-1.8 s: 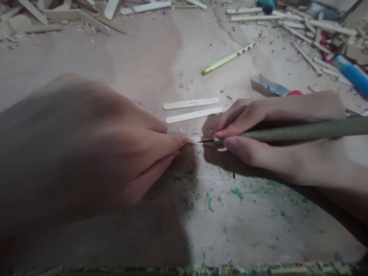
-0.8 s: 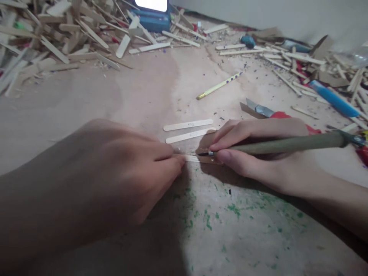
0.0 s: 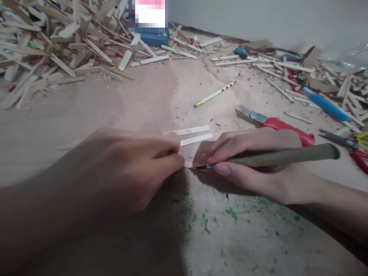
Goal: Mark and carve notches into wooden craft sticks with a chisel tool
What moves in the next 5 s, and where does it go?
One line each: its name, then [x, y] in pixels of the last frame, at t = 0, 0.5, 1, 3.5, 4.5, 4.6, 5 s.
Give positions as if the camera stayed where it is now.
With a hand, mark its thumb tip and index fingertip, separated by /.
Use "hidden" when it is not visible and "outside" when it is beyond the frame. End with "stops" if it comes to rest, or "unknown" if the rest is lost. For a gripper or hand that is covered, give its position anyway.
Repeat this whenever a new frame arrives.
chisel with olive-green handle: [272, 158] [271, 148] [266, 151] [264, 176] [258, 182] [260, 183] [267, 161]
wooden craft stick with pencil marks: [189, 164] [190, 165] [190, 166] [187, 172] stops
left hand: [167, 159]/[170, 171] [180, 162]/[177, 175] [178, 168]/[203, 155] [184, 172]/[199, 147] [190, 185]/[196, 150] [190, 184]/[195, 150] [186, 185]/[202, 149]
right hand: [207, 178]/[212, 183] [206, 149]/[204, 154] [205, 153]/[203, 161] [199, 166]/[209, 176] [191, 182]/[203, 190] [192, 181]/[206, 193] [199, 162]/[213, 177]

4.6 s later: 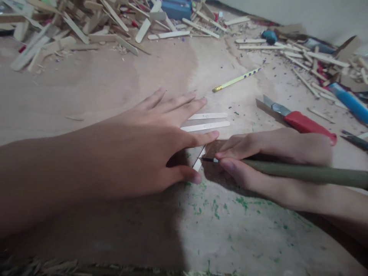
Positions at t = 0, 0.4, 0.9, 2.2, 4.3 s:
chisel with olive-green handle: [293, 172] [305, 151] [335, 146] [358, 217] [281, 197]
wooden craft stick with pencil marks: [200, 161] [201, 158] [209, 160] [205, 181] [208, 179]
left hand: [201, 172]/[208, 139] [197, 172]/[216, 138] [205, 132]/[215, 128] [212, 210]/[215, 152] [209, 204]/[215, 150]
right hand: [212, 165]/[224, 180] [220, 148]/[233, 165] [242, 133]/[253, 159] [316, 229]/[311, 189] [253, 196]/[229, 190]

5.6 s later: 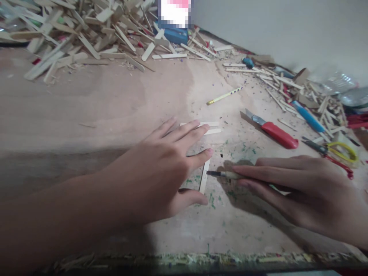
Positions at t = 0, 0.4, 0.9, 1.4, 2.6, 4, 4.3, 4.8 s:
chisel with olive-green handle: [265, 182] [264, 183] [256, 180] [249, 178] [244, 179] [239, 183] [235, 181] [237, 183]

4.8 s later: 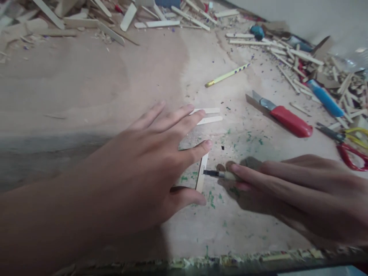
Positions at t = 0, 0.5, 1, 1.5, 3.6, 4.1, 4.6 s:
chisel with olive-green handle: [241, 180] [237, 183] [241, 181] [243, 182] [237, 188] [265, 166] [267, 168]
left hand: [203, 198]/[208, 147] [200, 188]/[211, 143] [203, 194]/[206, 151] [199, 196]/[206, 146] unknown
right hand: [246, 186]/[227, 170] [279, 199]/[239, 199] [277, 201]/[227, 184] [246, 191]/[222, 173] [242, 196]/[224, 175] [275, 174]/[242, 163] [278, 176]/[246, 165]

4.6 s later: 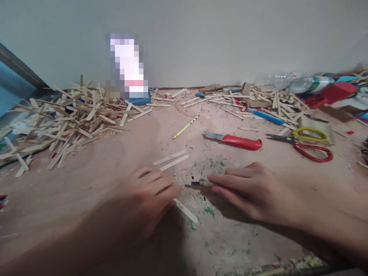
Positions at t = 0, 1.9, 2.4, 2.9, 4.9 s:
chisel with olive-green handle: [214, 184] [209, 205] [209, 206] [208, 207] [206, 204]
right hand: [214, 188]/[206, 185] [210, 211]/[200, 204] unknown

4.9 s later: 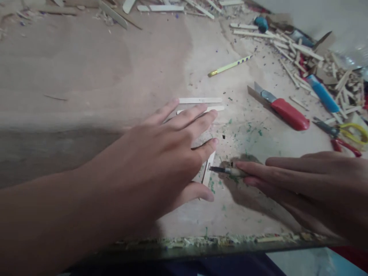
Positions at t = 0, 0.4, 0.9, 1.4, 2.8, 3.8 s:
left hand: [208, 193]/[215, 144] [207, 194]/[214, 141] [211, 193]/[214, 140] [208, 184]/[211, 143] [210, 193]/[215, 142] [211, 189]/[208, 146]
right hand: [258, 185]/[232, 175] [272, 192]/[233, 176] [267, 186]/[242, 182] [265, 185]/[242, 192] [245, 198]/[229, 172] unknown

